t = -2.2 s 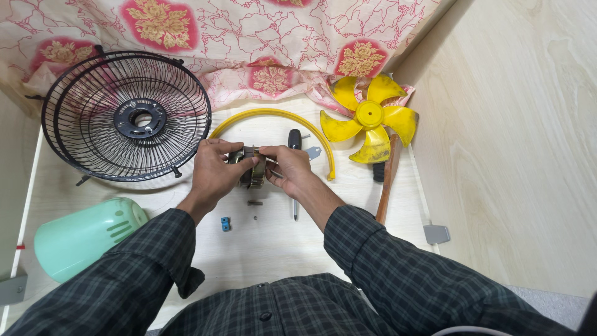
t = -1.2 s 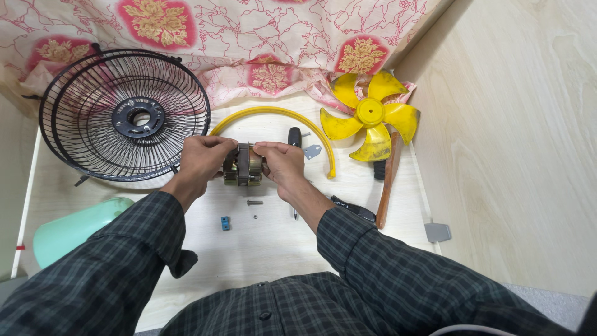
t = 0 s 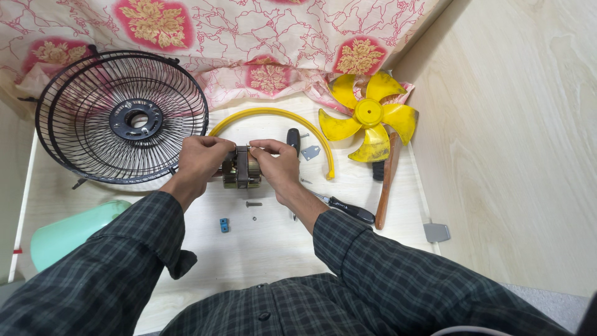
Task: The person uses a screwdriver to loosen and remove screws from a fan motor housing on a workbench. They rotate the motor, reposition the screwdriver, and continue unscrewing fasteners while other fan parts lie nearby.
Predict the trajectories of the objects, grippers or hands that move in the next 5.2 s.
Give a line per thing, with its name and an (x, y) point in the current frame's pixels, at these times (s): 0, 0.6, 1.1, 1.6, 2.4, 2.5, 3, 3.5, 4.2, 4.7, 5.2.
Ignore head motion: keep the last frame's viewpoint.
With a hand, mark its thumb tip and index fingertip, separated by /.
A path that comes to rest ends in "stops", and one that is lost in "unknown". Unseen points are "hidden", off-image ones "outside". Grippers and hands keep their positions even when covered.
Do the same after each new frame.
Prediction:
metal fan motor: (242, 167) (242, 168) (241, 168) (240, 167) (251, 163) (249, 161) (247, 159) (242, 156) (243, 151) stops
black-handled Phillips screwdriver: (294, 143) (294, 143) (294, 143) (294, 143) (297, 147) (302, 142) (298, 134) (312, 135) (316, 136) (318, 139) (320, 143)
left hand: (232, 146)/(233, 148) (229, 146)/(233, 147) (231, 145)/(230, 151) (228, 148)/(235, 146) (251, 185)/(248, 146) (249, 182)/(247, 137) (242, 179)/(237, 138) (227, 173)/(225, 153) (237, 173)/(237, 165) stops
right hand: (254, 151)/(250, 145) (254, 150)/(249, 149) (254, 150)/(248, 149) (255, 150)/(251, 149) (291, 154)/(304, 144) (297, 146)/(305, 142) (279, 139)/(287, 141) (313, 123)/(311, 133) (318, 124)/(314, 136) (312, 136)/(310, 139) (313, 135)/(308, 139)

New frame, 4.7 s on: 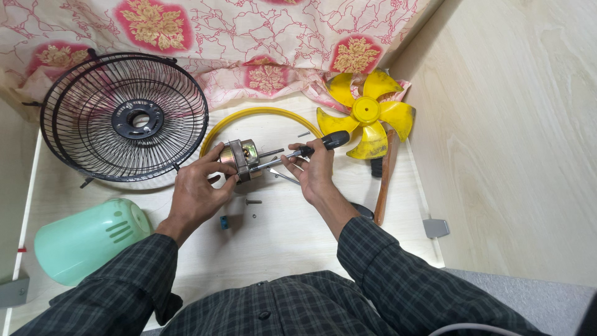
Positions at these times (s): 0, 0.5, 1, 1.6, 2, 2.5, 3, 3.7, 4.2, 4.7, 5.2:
black-handled Phillips screwdriver: (317, 146) (319, 150) (320, 152) (320, 160) (317, 145) (317, 142) (330, 140) (269, 145) stops
right hand: (311, 143)/(308, 145) (311, 142)/(306, 144) (306, 140)/(306, 147) (296, 146)/(303, 154) (303, 140)/(301, 146) (305, 139)/(302, 140) (312, 134)/(315, 137) (248, 167)/(264, 167) stops

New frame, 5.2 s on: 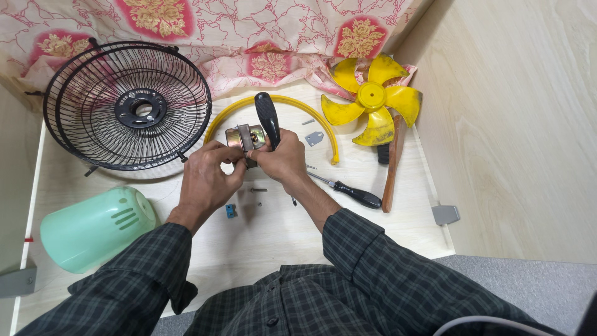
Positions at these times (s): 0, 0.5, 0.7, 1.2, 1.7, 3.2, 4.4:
black-handled Phillips screwdriver: (271, 129) (272, 128) (273, 128) (273, 128) (273, 128) (273, 126) (321, 131)
right hand: (249, 155)/(266, 152) (251, 152)/(264, 152) (251, 153)/(266, 151) (250, 153)/(267, 153) (250, 154)/(267, 152) (247, 155)/(268, 150) (318, 117)/(308, 129)

